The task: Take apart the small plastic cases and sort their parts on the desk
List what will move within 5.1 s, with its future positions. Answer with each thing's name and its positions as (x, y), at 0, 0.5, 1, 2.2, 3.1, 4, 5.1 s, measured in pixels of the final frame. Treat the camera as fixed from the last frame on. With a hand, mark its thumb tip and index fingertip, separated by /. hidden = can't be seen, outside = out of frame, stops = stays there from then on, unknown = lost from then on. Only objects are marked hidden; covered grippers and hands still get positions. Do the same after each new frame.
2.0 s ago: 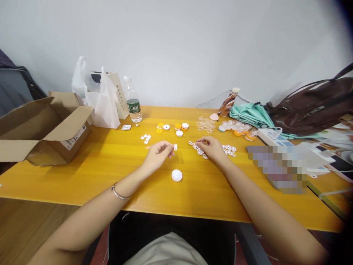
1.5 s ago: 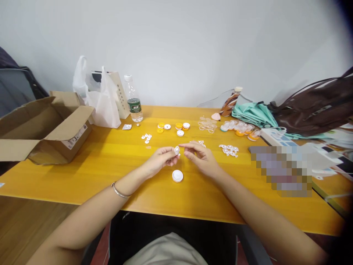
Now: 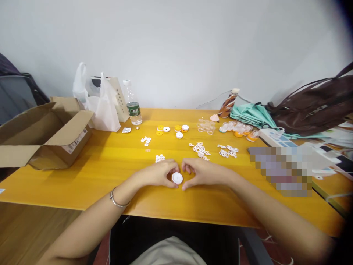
round white case lid: (177, 178) (178, 175) (192, 148) (187, 135) stops
small white gear: hidden hidden hidden (178, 176) (165, 158) hidden hidden
small white gear: hidden hidden hidden hidden hidden (181, 177) (161, 156)
left hand: (178, 188)/(179, 176) (180, 184)/(177, 174) (178, 183)/(180, 174) (180, 178)/(180, 177) (165, 158)/(165, 159) (183, 178)/(185, 177) (159, 154)/(158, 157)
right hand: (184, 187)/(185, 172) (180, 182)/(181, 176) (193, 153)/(193, 147) (177, 189)/(180, 174) stops

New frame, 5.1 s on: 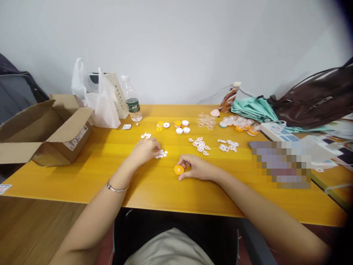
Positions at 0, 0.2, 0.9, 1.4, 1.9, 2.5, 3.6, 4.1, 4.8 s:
left hand: (159, 149)/(158, 152) (160, 151)/(160, 152) (180, 170)/(180, 167) (182, 169)/(179, 169) (181, 169)/(176, 168) (181, 169)/(176, 168) (154, 142)/(158, 144) (159, 146)/(163, 148) (161, 146)/(163, 151)
right hand: (178, 180)/(180, 168) (179, 180)/(180, 168) (180, 178)/(181, 169) (181, 178)/(182, 170) (180, 177)/(183, 170) (180, 176)/(182, 169) (180, 175)/(178, 166) (181, 174)/(177, 166) (182, 170)/(179, 162)

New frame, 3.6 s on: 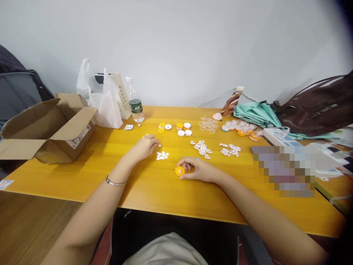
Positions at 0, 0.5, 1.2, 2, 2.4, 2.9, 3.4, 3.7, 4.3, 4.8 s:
round orange case base: (180, 171) (180, 171) (181, 168) (172, 143) (166, 141) (169, 132) stops
small white plastic disc: hidden hidden (180, 172) (180, 172) (180, 172) (180, 172) (160, 148) (151, 137) (145, 141) (146, 138)
left hand: (156, 144)/(159, 146) (160, 147)/(164, 150) (163, 148)/(164, 152) (167, 147)/(173, 141) (166, 142)/(167, 144) (168, 132)/(169, 135) (183, 173)/(184, 176) (151, 144)/(153, 145) (147, 144)/(143, 140) (148, 141)/(145, 139)
right hand: (181, 178)/(179, 169) (182, 177)/(178, 169) (183, 173)/(180, 165) (175, 149)/(173, 136) (185, 150)/(184, 143) (195, 146)/(193, 143) (193, 147)/(192, 144) stops

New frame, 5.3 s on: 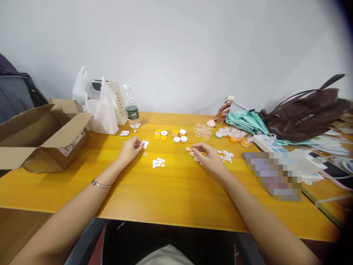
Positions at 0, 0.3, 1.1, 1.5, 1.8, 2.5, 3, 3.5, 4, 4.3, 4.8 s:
clear round case lid: hidden (235, 135) (193, 169) (183, 170) (182, 172) (184, 174) (182, 176) (182, 175) (182, 176) (183, 175) (182, 173)
orange-slice case base: hidden hidden (192, 173) (183, 172) (182, 174) (183, 176) (182, 179) (181, 177) (181, 178) (182, 177) (181, 175)
left hand: (143, 145)/(141, 145) (144, 144)/(143, 144) (167, 165)/(165, 159) (185, 181)/(178, 174) (182, 181)/(177, 175) (184, 186)/(182, 176) (182, 186)/(178, 177) (182, 186)/(179, 177) stops
right hand: (193, 150)/(191, 148) (234, 134)/(235, 131) (186, 168)/(193, 164) (176, 174)/(182, 169) (177, 174)/(180, 172) (179, 180)/(180, 169) (179, 181)/(182, 156) (179, 181)/(181, 165) (181, 182)/(181, 168) stops

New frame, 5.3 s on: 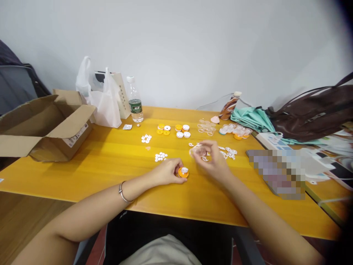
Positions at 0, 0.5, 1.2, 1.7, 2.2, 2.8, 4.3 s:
clear round case lid: (196, 152) (206, 132) hidden hidden hidden hidden hidden
orange-slice case base: (183, 173) (183, 172) (183, 173) (183, 172) (187, 181) stops
white plastic inner mechanism: (185, 170) (185, 170) (185, 169) (191, 146) (185, 150) (178, 154) (179, 161)
left hand: (186, 180)/(182, 171) (186, 180)/(182, 171) (187, 180)/(182, 171) (187, 180)/(183, 172) (186, 187)/(188, 172) (179, 159)/(180, 152) (177, 163)/(180, 162)
right hand: (195, 153)/(198, 144) (206, 135)/(210, 128) (194, 146)/(193, 144) (193, 150)/(190, 146) (186, 151)/(184, 146) (181, 156)/(182, 153) (180, 160)/(182, 159)

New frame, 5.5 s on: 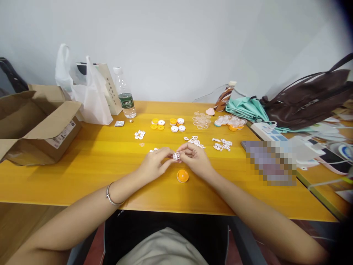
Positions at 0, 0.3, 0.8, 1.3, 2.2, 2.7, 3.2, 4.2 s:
white plastic inner mechanism: (176, 156) (174, 155) (169, 145) (167, 144) (175, 152) (176, 156) (176, 155) (169, 145)
left hand: (174, 160)/(175, 158) (173, 159)/(174, 157) (169, 151)/(171, 143) (166, 147)/(172, 136) (173, 152)/(171, 158) (175, 155)/(174, 164) (176, 154)/(176, 162) (167, 146)/(169, 153)
right hand: (177, 155)/(178, 154) (174, 152)/(178, 153) (195, 135)/(194, 136) (191, 141)/(190, 141) (176, 155)/(177, 155) (175, 154)/(181, 155) (176, 150)/(179, 152) (192, 135)/(192, 136)

